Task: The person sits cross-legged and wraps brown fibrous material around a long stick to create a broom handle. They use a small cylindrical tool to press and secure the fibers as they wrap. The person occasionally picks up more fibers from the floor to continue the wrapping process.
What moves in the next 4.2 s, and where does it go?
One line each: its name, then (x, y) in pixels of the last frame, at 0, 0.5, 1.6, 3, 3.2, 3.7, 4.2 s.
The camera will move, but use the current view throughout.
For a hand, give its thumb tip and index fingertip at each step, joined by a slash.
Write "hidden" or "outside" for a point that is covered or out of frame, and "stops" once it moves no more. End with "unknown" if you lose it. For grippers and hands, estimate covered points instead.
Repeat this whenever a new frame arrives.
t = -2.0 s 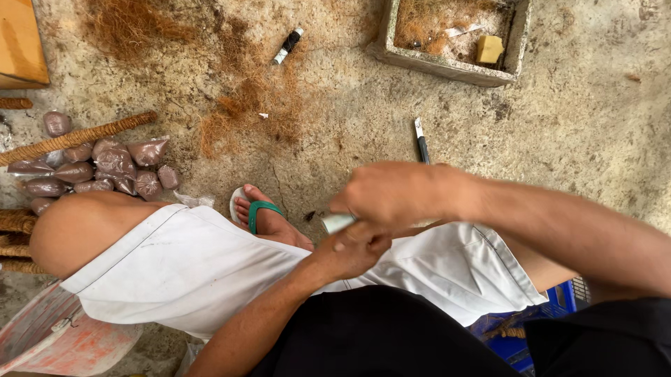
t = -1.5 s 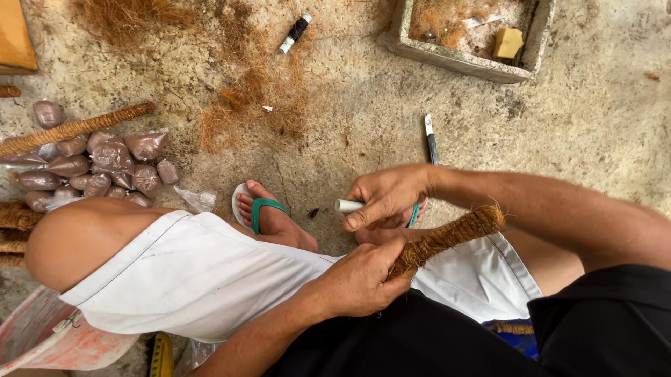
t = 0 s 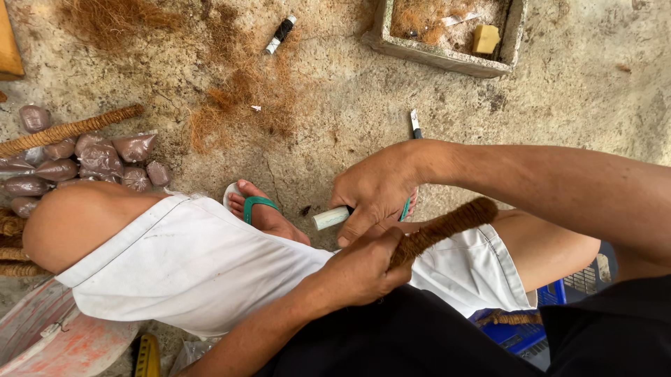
long stick wrapped in brown fiber: (411, 245) (379, 213) hidden (373, 219) (356, 205) (358, 220) (361, 217)
small pale tube wound with black thread: (335, 217) (391, 181) (344, 236) (356, 176) (388, 190) (422, 231) (408, 248)
left hand: (407, 267)/(406, 241) (386, 234)/(374, 223) (397, 248)/(394, 229) (380, 235)/(374, 231) (367, 222)/(363, 213) (350, 205)/(356, 217) (349, 212)/(343, 204)
right hand: (345, 248)/(371, 233) (379, 191)/(375, 207) (353, 263)/(368, 247) (340, 186)/(346, 197) (375, 189)/(374, 198) (387, 226)/(401, 235) (378, 234)/(401, 245)

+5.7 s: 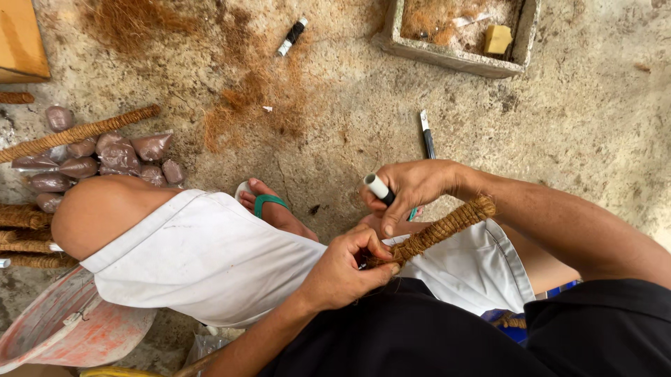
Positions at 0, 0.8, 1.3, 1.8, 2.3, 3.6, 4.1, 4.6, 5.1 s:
long stick wrapped in brown fiber: (407, 248) (378, 204) (381, 192) (392, 190) (391, 198) (406, 209) (389, 193) (389, 199) (396, 206)
small pale tube wound with black thread: (382, 192) (419, 191) (427, 241) (438, 211) (437, 206) (393, 155) (453, 209) (455, 234) (439, 314)
left hand: (396, 271)/(382, 265) (371, 228)/(355, 226) (386, 212)/(374, 214) (400, 212)/(394, 216) (402, 208)/(385, 170) (393, 220)/(389, 221) (380, 207)/(375, 200) (385, 216)/(373, 204) (395, 217)/(381, 212)
right hand: (386, 238)/(390, 209) (392, 203)/(401, 203) (391, 218)/(411, 231) (407, 195)/(410, 186) (403, 194)/(400, 207) (360, 172)/(383, 170) (412, 211)/(436, 223) (418, 230)/(435, 241) (421, 295)/(453, 288)

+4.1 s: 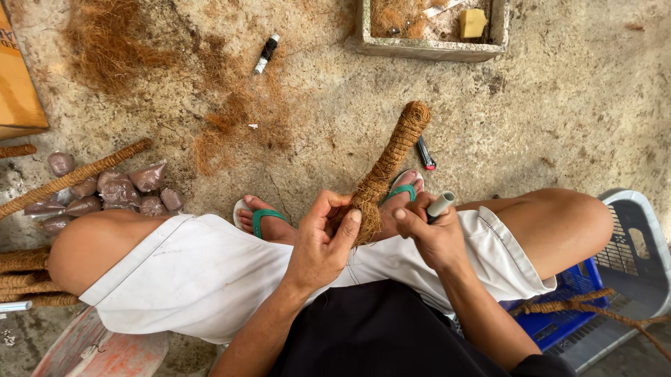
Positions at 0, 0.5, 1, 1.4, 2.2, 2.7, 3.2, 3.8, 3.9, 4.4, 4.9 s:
long stick wrapped in brown fiber: (367, 199) (367, 206) (376, 211) (442, 168) (348, 205) (353, 210) (362, 208) (394, 224) (401, 231) (415, 264) (361, 205)
small pale tube wound with black thread: (438, 206) (443, 231) (420, 319) (343, 274) (391, 272) (485, 253) (471, 294) (314, 232) (306, 228) (349, 200) (451, 225)
left hand: (359, 214)/(354, 207) (364, 222)/(351, 212) (376, 222)/(361, 218) (403, 255)/(387, 243) (360, 210)/(340, 190) (365, 218)/(347, 200) (374, 214)/(355, 204) (395, 239)/(381, 230) (400, 248)/(386, 238) (417, 282)/(397, 272) (374, 212)/(352, 204)
right hand: (397, 212)/(423, 222) (406, 230)/(424, 240) (402, 300)/(431, 291) (359, 256)/(359, 248) (386, 262)/(380, 249) (424, 241)/(462, 249) (420, 269)/(451, 274) (333, 230)/(339, 209) (325, 234)/(326, 208) (352, 235)/(367, 217) (409, 228)/(422, 228)

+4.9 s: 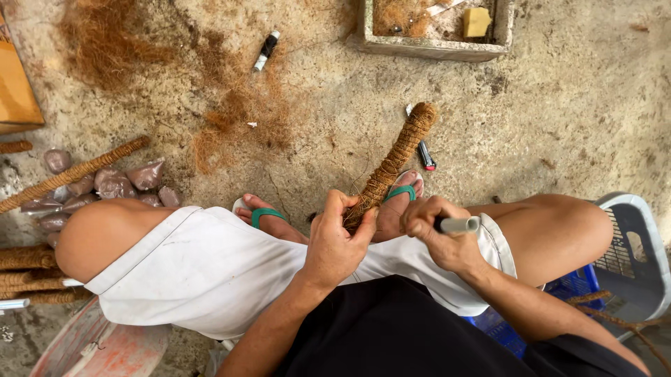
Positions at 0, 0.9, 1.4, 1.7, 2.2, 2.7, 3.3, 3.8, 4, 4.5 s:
long stick wrapped in brown fiber: (364, 204) (389, 205) (414, 249) (408, 253) (368, 199) (371, 193) (359, 211) (355, 208) (353, 207) (348, 209)
small pale tube wound with black thread: (454, 225) (398, 302) (367, 229) (387, 195) (426, 222) (408, 197) (394, 190) (390, 188) (386, 188) (384, 188)
tuft of loose brown fibers: (211, 135) (211, 135) (211, 135) (211, 135) (211, 135) (211, 135) (211, 135) (211, 135) (204, 126) (201, 119)
left hand: (377, 211)/(355, 203) (374, 225)/(365, 226) (401, 262)/(393, 257) (391, 265)/(383, 266) (357, 211)/(352, 211) (363, 205)/(354, 207) (321, 172)/(312, 169) (198, 126)/(178, 157) (215, 112)/(184, 144) (216, 124)/(201, 124)
right hand: (413, 228)/(425, 227) (403, 276)/(409, 267) (389, 252)/(380, 242) (398, 239)/(403, 224) (389, 215)/(399, 224) (383, 192)/(395, 203) (369, 195)/(393, 205) (366, 192)/(389, 202) (362, 193)/(386, 202) (357, 193)/(374, 210)

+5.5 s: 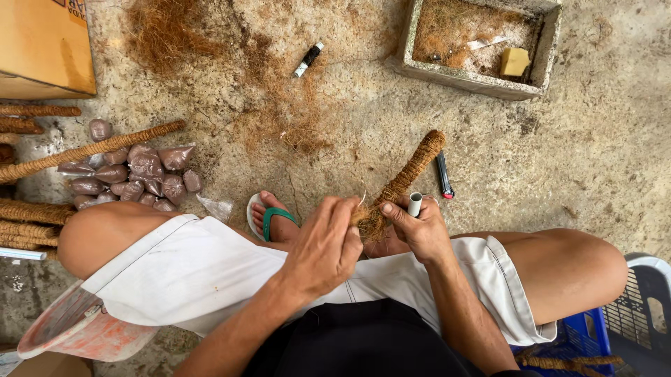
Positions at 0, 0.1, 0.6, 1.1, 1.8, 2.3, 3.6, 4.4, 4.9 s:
small pale tube wound with black thread: (414, 205) (414, 205) (411, 207) (411, 206) (408, 207) (410, 207) (414, 211) (414, 216) (418, 218)
left hand: (354, 229)/(354, 199) (357, 234)/(354, 204) (369, 236)/(367, 210) (378, 236)/(365, 217) (370, 224)/(361, 206) (374, 223)/(364, 201) (383, 228)/(369, 188) (385, 229)/(373, 225) (383, 230)/(377, 229)

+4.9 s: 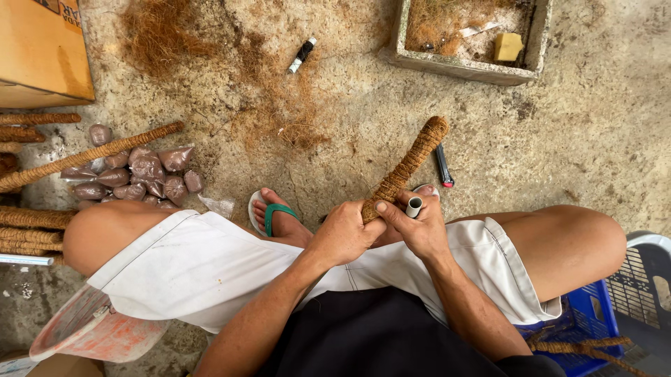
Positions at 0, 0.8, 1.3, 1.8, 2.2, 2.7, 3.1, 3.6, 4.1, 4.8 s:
long stick wrapped in brown fiber: (377, 203) (356, 199) (424, 192) (410, 269) (385, 252) (385, 221) (412, 265) (391, 248) (394, 218) (415, 260)
small pale tube wound with black thread: (413, 208) (447, 265) (374, 307) (375, 194) (418, 204) (428, 316) (376, 242) (430, 206) (419, 295) (384, 249)
left hand: (379, 221)/(373, 221) (365, 211)/(356, 216) (397, 243)/(391, 234) (406, 289)/(397, 276) (392, 267)/(392, 244) (395, 238)/(377, 233) (409, 290)/(396, 270) (393, 266)/(394, 239) (394, 231)/(371, 231) (405, 290)/(394, 260)
right hand: (382, 205)/(386, 214) (417, 254)/(445, 267) (378, 267)/(386, 266) (381, 226)/(386, 213) (404, 234)/(412, 227) (427, 305)/(447, 297) (376, 253)/(371, 245) (403, 244)/(409, 235) (395, 290)/(419, 288) (391, 272)/(366, 254)

